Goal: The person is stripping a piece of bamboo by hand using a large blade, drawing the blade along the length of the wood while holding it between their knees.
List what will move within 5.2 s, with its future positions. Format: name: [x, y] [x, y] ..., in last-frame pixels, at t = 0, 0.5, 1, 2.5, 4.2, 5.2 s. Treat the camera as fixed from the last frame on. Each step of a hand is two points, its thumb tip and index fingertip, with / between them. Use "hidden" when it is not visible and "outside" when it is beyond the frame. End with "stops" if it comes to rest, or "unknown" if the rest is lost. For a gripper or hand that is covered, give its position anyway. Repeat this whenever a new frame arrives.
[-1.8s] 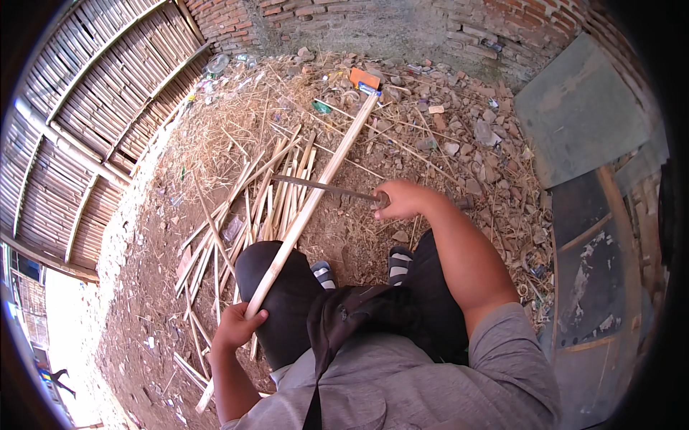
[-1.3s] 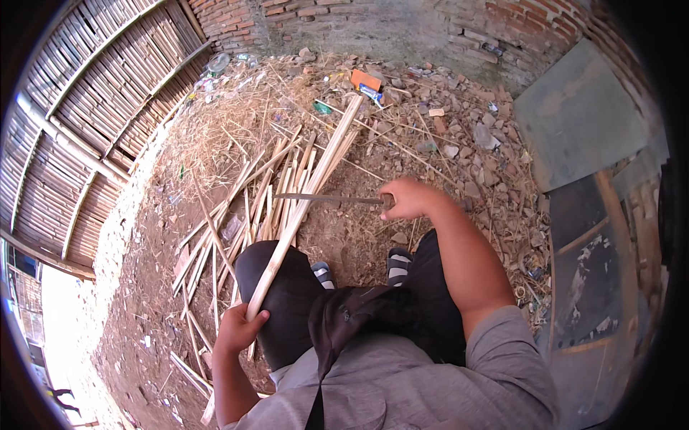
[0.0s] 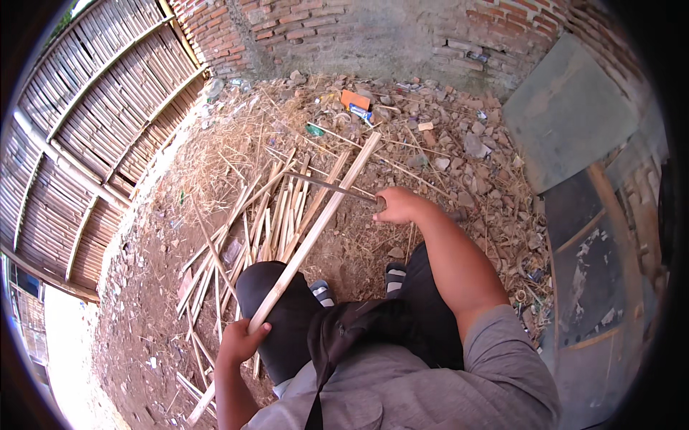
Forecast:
large dark machete blade: [334, 187] [328, 197] [318, 219] [336, 189] [321, 211] [320, 210]
right hand: [374, 221]/[378, 207] [370, 226]/[372, 211] [367, 238]/[367, 224] [376, 221]/[378, 205] [369, 233]/[369, 219] [367, 236]/[366, 217]

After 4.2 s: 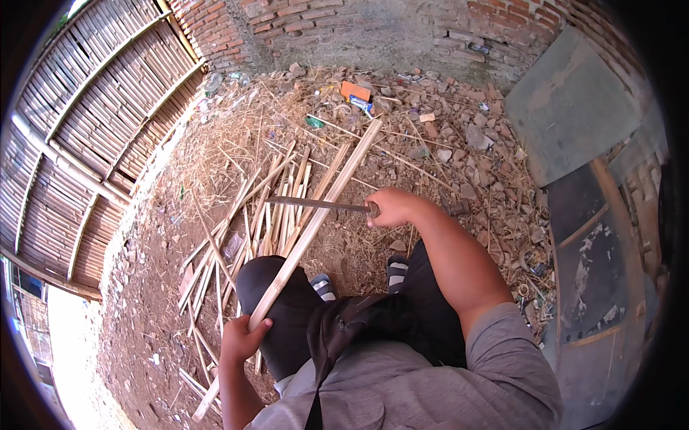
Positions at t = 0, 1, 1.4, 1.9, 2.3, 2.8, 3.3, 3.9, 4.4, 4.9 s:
large dark machete blade: [322, 204] [320, 203] [320, 203] [320, 202] [320, 202] [319, 202] [318, 203] [311, 207] [311, 221] [319, 208]
right hand: [370, 226]/[370, 212] [369, 230]/[367, 210] [369, 230]/[367, 210] [368, 229]/[371, 214] [368, 228]/[370, 214] [368, 230]/[370, 215] [369, 230]/[370, 214] [363, 229]/[361, 212] [364, 235]/[359, 221] [370, 231]/[368, 217]

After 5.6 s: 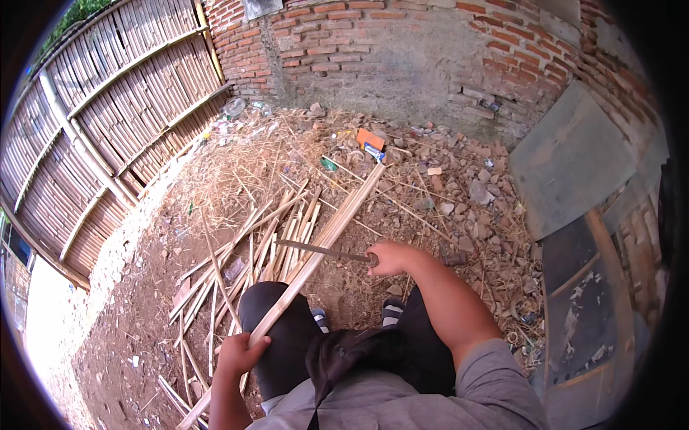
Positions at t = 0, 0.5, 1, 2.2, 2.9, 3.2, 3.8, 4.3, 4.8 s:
large dark machete blade: [325, 252] [338, 231] [324, 252] [329, 243] [331, 241] [322, 255] [325, 251] [340, 229] [330, 242]
right hand: [370, 276]/[370, 263] [376, 265]/[379, 256] [370, 276]/[371, 267] [371, 270]/[374, 261] [371, 270]/[373, 258] [371, 273]/[371, 260] [370, 274]/[370, 261] [377, 261]/[380, 252] [371, 271]/[373, 258]

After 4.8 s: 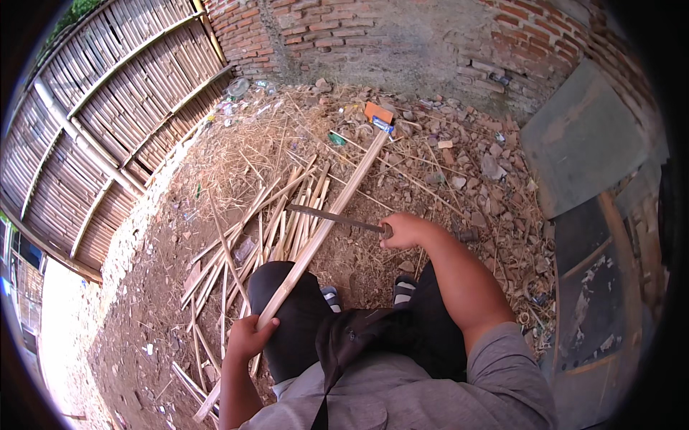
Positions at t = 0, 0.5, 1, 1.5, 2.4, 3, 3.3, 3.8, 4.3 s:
large dark machete blade: [339, 218] [338, 219] [338, 218] [336, 217] [337, 217] [340, 220] [335, 218] [322, 243] [327, 239]
right hand: [382, 247]/[384, 234] [384, 245]/[384, 231] [382, 246]/[384, 232] [381, 246]/[382, 233] [381, 245]/[382, 232] [388, 244]/[385, 231] [380, 246]/[380, 234] [376, 256]/[373, 244] [377, 256]/[372, 241]

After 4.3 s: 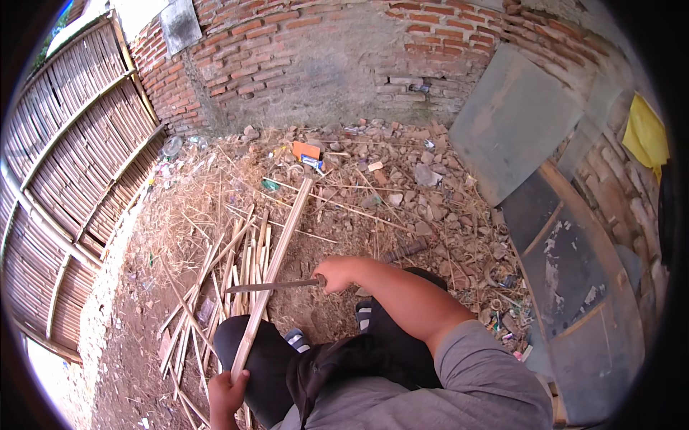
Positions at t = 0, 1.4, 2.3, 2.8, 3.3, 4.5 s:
large dark machete blade: [276, 286] [286, 253] [288, 248] [283, 261] [281, 261] [293, 245]
right hand: [327, 291]/[319, 279] [329, 275]/[329, 264] [328, 275]/[329, 262] [328, 281]/[328, 270] [328, 283]/[327, 270] [335, 267]/[335, 251]

